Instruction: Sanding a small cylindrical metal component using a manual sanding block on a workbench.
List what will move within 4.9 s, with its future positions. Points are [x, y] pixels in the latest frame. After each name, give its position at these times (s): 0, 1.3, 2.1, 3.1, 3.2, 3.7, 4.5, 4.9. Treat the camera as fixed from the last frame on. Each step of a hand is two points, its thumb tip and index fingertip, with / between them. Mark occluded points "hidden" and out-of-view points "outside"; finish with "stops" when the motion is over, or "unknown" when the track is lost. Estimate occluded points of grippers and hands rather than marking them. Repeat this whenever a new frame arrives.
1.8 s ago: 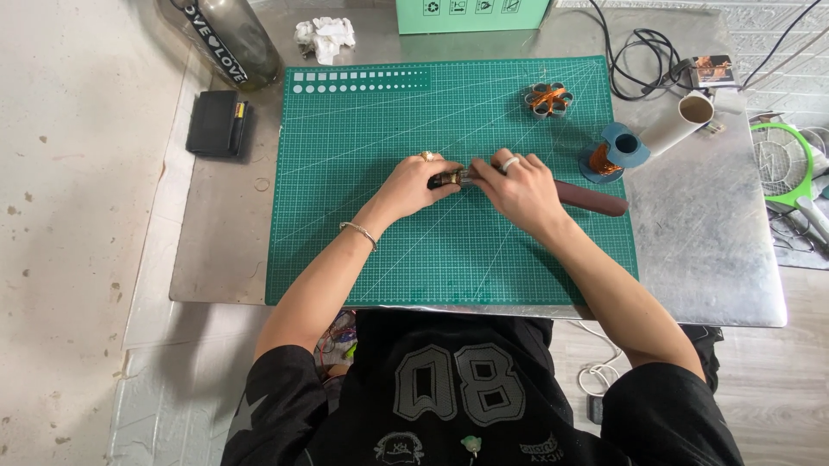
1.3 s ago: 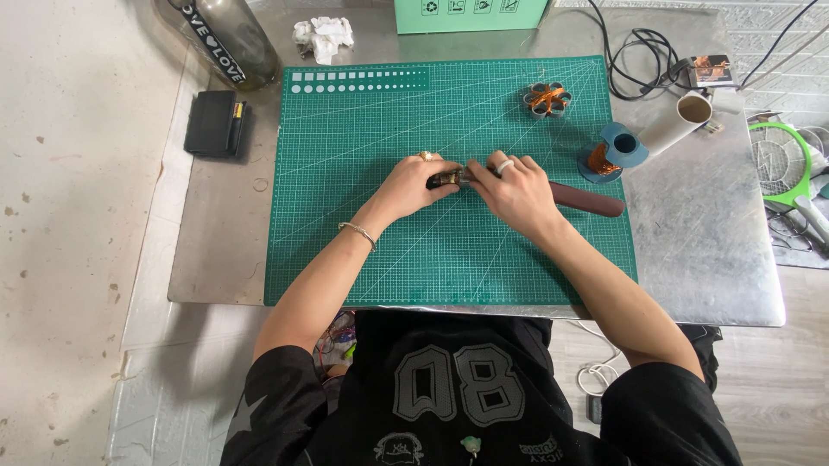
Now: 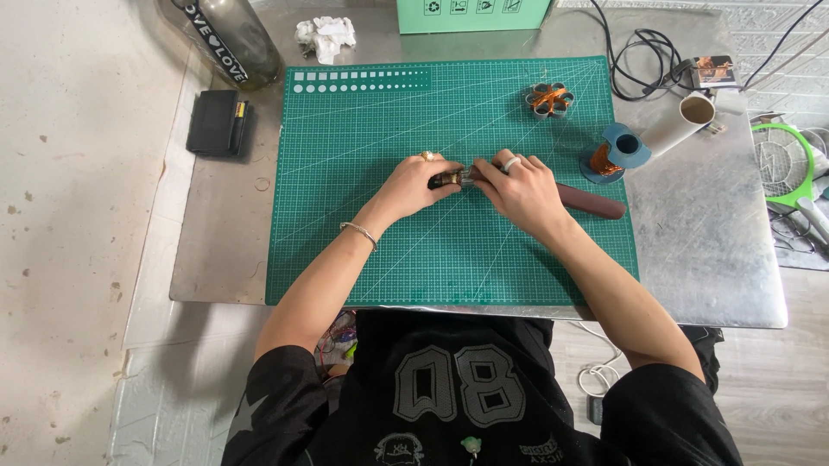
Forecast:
reddish-brown sanding block: [560, 194] [565, 196] [566, 196] [563, 177] stops
left hand: [460, 191]/[462, 170] [460, 191]/[462, 170] [461, 190]/[463, 170] [458, 189]/[460, 170] [458, 189]/[461, 171] [461, 189]/[462, 170] [459, 177]/[463, 158] [462, 173]/[463, 173]
right hand: [478, 178]/[479, 163] [481, 176]/[484, 158] [482, 177]/[484, 159] [542, 162]/[536, 144] [550, 161]/[538, 146] [519, 152]/[520, 151] [478, 186]/[479, 183] [479, 188]/[481, 192]

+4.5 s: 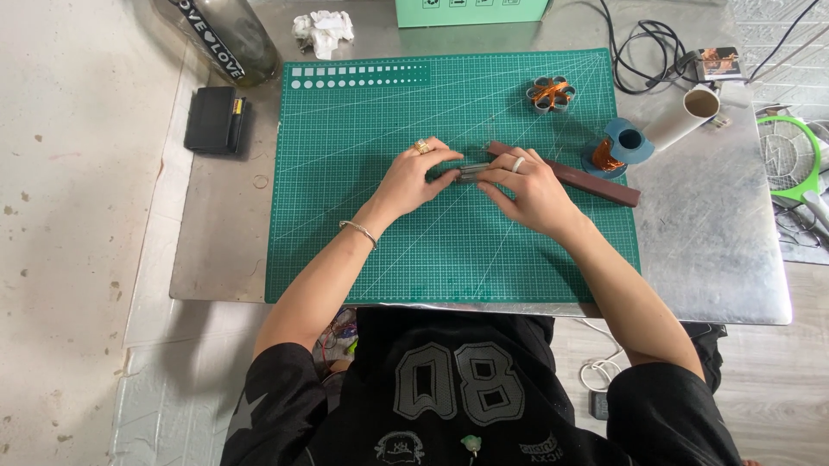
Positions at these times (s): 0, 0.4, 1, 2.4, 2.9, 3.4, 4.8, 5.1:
left hand: [458, 174]/[463, 154] [462, 170]/[463, 170] [440, 148]/[443, 149] [461, 170]/[455, 173] [451, 164]/[445, 170] [455, 163]/[452, 166] [466, 178]/[458, 180] [454, 172]/[442, 176]
right hand: [478, 183]/[479, 180] [479, 186]/[481, 189] [568, 118]/[570, 161] [496, 167]/[495, 147] [506, 160]/[509, 165] [491, 176]/[493, 180] [475, 178]/[467, 163] [507, 154]/[503, 154]

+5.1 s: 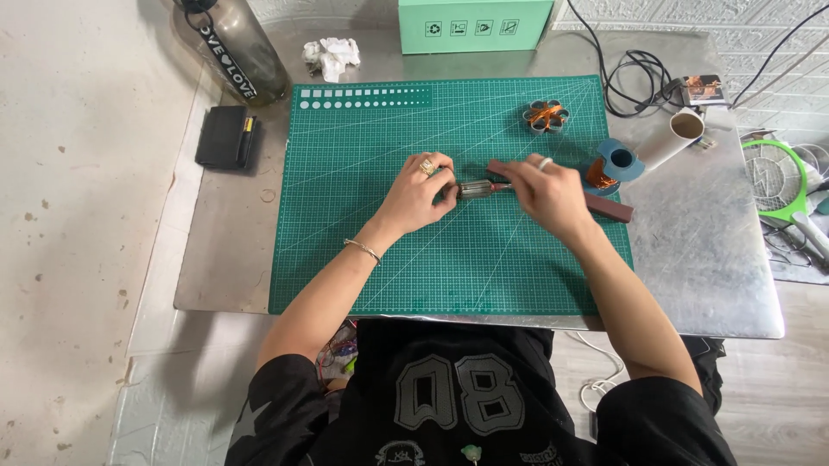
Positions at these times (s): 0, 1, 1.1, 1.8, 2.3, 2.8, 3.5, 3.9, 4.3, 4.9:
left hand: [456, 188]/[444, 191] [443, 176]/[439, 179] [444, 184]/[439, 185] [444, 170]/[448, 168] [444, 170]/[447, 168] [451, 182]/[452, 181] [461, 193]/[459, 194] [468, 202]/[462, 205] [461, 201]/[453, 198] [441, 178]/[434, 184]
right hand: [507, 171]/[503, 170] [515, 173]/[513, 171] [523, 168]/[520, 165] [497, 189]/[497, 188] [512, 177]/[513, 176] [528, 164]/[527, 163] [472, 203]/[471, 197] [471, 199]/[470, 194] [484, 192]/[483, 191] [529, 160]/[526, 157]

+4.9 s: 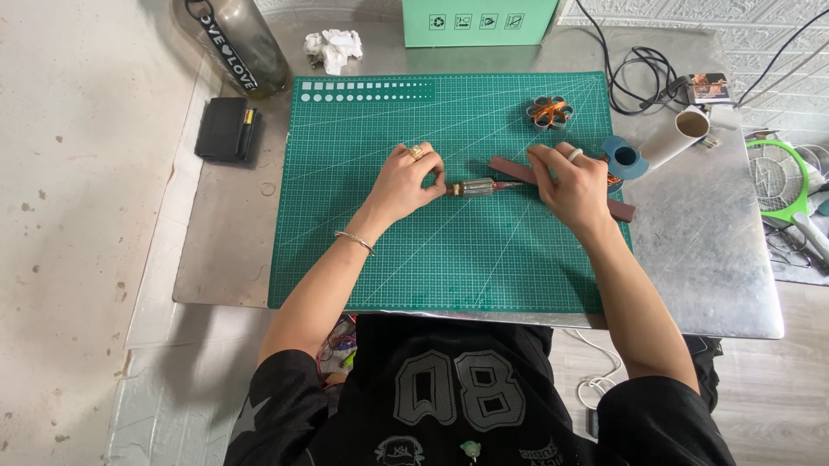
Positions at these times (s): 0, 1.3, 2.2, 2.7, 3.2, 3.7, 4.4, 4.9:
left hand: [443, 173]/[435, 179] [482, 213]/[476, 210] [472, 199]/[463, 201] [460, 187]/[447, 196] [428, 169]/[421, 177] [474, 194]/[479, 186] [467, 200]/[466, 201] [464, 200]/[460, 202]
right hand: [532, 156]/[529, 153] [485, 194]/[490, 196] [479, 203]/[482, 203] [492, 190]/[491, 192] [499, 180]/[503, 182] [487, 196]/[490, 196] [480, 202]/[483, 203] [480, 206]/[482, 205]

